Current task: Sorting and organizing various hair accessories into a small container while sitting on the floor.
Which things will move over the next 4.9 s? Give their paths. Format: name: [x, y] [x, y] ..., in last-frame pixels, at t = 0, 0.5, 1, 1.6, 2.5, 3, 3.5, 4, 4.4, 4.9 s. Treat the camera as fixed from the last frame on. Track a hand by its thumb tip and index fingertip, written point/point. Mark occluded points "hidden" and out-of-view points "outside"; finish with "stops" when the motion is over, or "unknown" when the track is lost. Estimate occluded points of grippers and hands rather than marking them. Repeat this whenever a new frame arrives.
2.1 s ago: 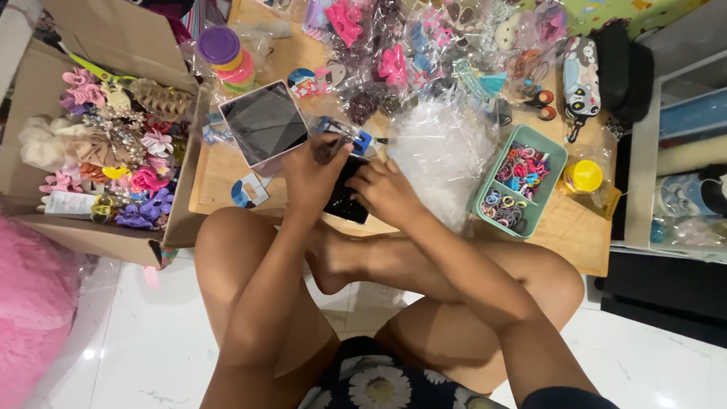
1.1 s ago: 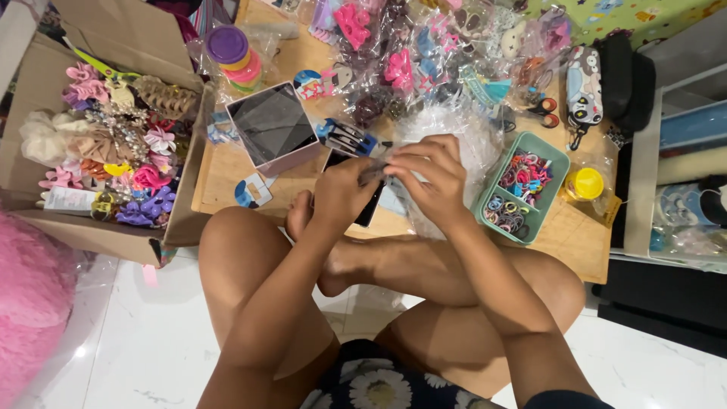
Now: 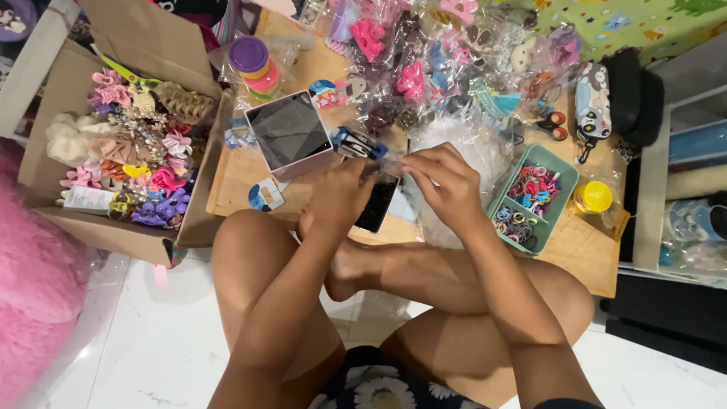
small clear plastic bag of black hair accessories: [377, 169] [379, 172] [352, 159] [375, 170] [345, 151] [362, 156] [380, 176] [351, 155] stops
left hand: [373, 177]/[368, 169] [382, 179]/[378, 171] [369, 157]/[360, 153] [377, 174]/[373, 163] [363, 155]/[350, 161] [371, 165]/[358, 167] [386, 182]/[381, 173] [369, 161]/[354, 164] [373, 161]/[355, 170] [364, 165]/[347, 171]
right hand: [403, 165]/[398, 161] [396, 171]/[394, 168] [382, 201]/[380, 188] [408, 163]/[408, 157] [367, 208]/[366, 185] [399, 167]/[401, 160] [395, 171]/[390, 161] [367, 208]/[366, 196] [369, 207]/[370, 188] [387, 183]/[375, 176]

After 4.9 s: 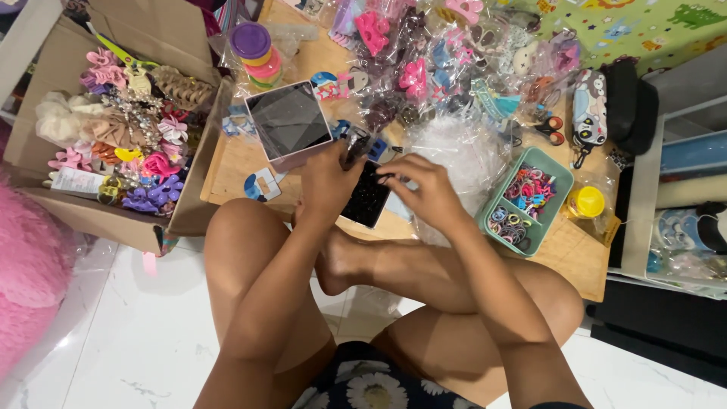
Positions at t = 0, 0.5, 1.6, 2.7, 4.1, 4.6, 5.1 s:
small clear plastic bag of black hair accessories: [354, 148] [381, 173] [349, 150] [336, 141] [379, 170] [381, 181] [382, 177]
left hand: [364, 160]/[346, 165] [383, 184]/[374, 176] [362, 157]/[348, 162] [353, 148]/[339, 149] [386, 181]/[381, 171] [393, 198]/[390, 168] [404, 195]/[398, 174]
right hand: [387, 178]/[376, 170] [403, 161]/[395, 150] [388, 182]/[376, 176] [394, 176]/[387, 165] [402, 175]/[399, 156] [406, 191]/[388, 173] [395, 184]/[393, 171]

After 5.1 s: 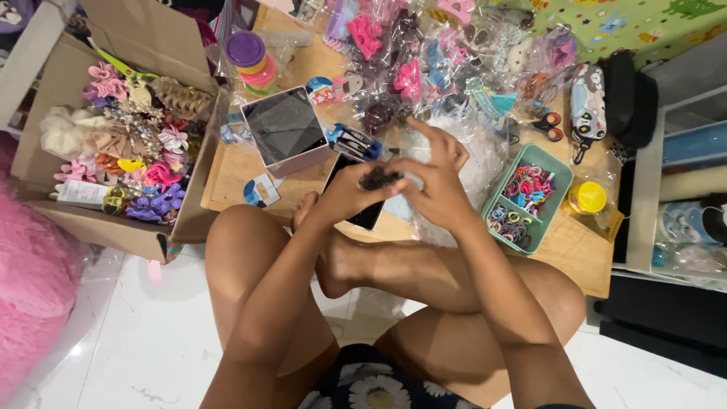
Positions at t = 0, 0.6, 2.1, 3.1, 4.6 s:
small clear plastic bag of black hair accessories: [378, 177] [333, 142] [375, 171] [348, 145] [370, 173]
left hand: [401, 194]/[395, 174] [353, 141]/[348, 137] [394, 189]/[383, 158] [367, 158]/[356, 143] [378, 180]/[373, 165]
right hand: [390, 184]/[388, 171] [386, 169]/[374, 162] [388, 153]/[389, 153] [363, 217]/[368, 198] [393, 171]/[385, 165]

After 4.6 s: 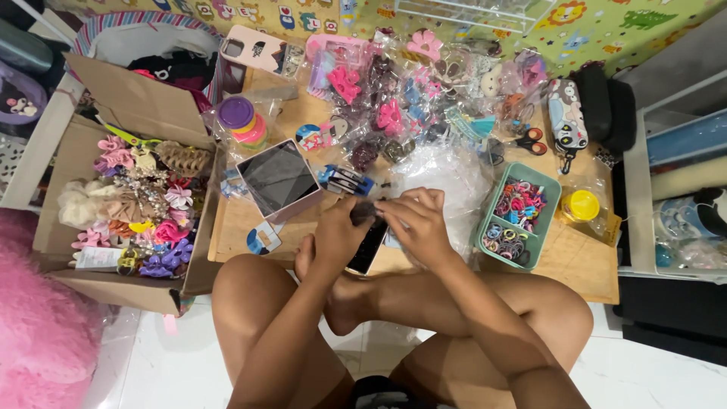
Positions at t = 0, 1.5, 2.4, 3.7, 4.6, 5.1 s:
small clear plastic bag of black hair accessories: [363, 212] [335, 191] [371, 215] [339, 186] [343, 188] [347, 184]
left hand: [374, 216]/[367, 202] [358, 197]/[343, 183] [376, 220]/[378, 203] [360, 188]/[348, 174] [365, 191]/[351, 178] [366, 188]/[356, 178]
right hand: [383, 210]/[375, 206] [365, 233]/[364, 229] [385, 211]/[385, 208] [388, 223]/[401, 206] [308, 269]/[327, 264] [330, 310]/[322, 286]

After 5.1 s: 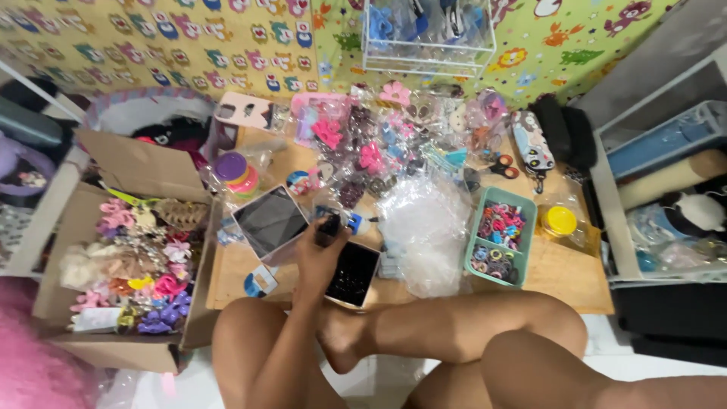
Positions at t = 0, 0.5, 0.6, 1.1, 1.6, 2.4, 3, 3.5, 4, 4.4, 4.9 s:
small clear plastic bag of black hair accessories: [328, 228] [327, 229] [328, 229] [313, 228] [315, 229] [323, 236] [322, 235] [327, 236] [352, 251] [343, 240] [333, 237]
left hand: [346, 230]/[337, 221] [346, 232]/[334, 222] [346, 231]/[334, 223] [341, 229]/[321, 218] [335, 231]/[318, 219] [344, 232]/[336, 230] [338, 235]/[327, 224] [347, 237]/[332, 229] [356, 258]/[355, 239] [351, 249]/[343, 230] [338, 247]/[335, 228]
right hand: [323, 357]/[313, 332] [319, 358]/[315, 332] [316, 349]/[317, 323] [364, 258]/[356, 249] [341, 282]/[340, 276] [322, 235]/[318, 230] [349, 294]/[336, 270] [357, 274]/[354, 274] [374, 251]/[363, 247] [363, 256]/[371, 251] [352, 279]/[347, 275]

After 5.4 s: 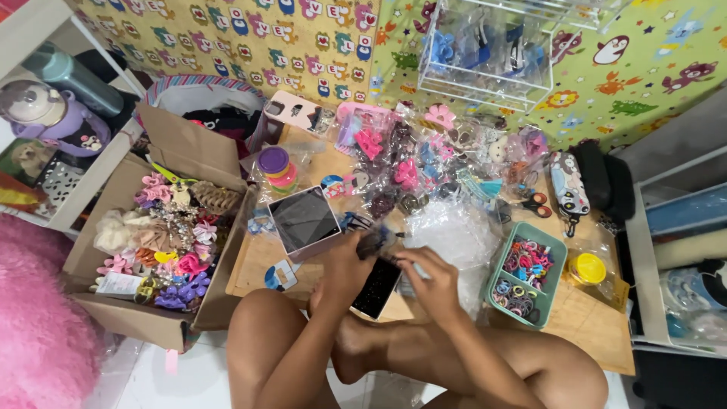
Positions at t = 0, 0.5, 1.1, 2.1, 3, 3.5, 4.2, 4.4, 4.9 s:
small clear plastic bag of black hair accessories: [374, 242] [386, 259] [381, 249] [357, 233] [383, 256] [390, 251] stops
left hand: [374, 252]/[370, 238] [394, 263]/[390, 249] [394, 259]/[389, 241] [378, 245]/[366, 229] [400, 266]/[394, 246] [401, 264]/[393, 245] [380, 235]/[385, 233] [382, 238]/[389, 230] [380, 237]/[389, 228]
right hand: [398, 259]/[394, 254] [392, 260]/[394, 257] [405, 258]/[399, 241] [378, 281]/[374, 281] [397, 258]/[391, 253] [403, 249]/[404, 241] [395, 259]/[398, 236] [402, 253]/[405, 226] [404, 248]/[408, 229]

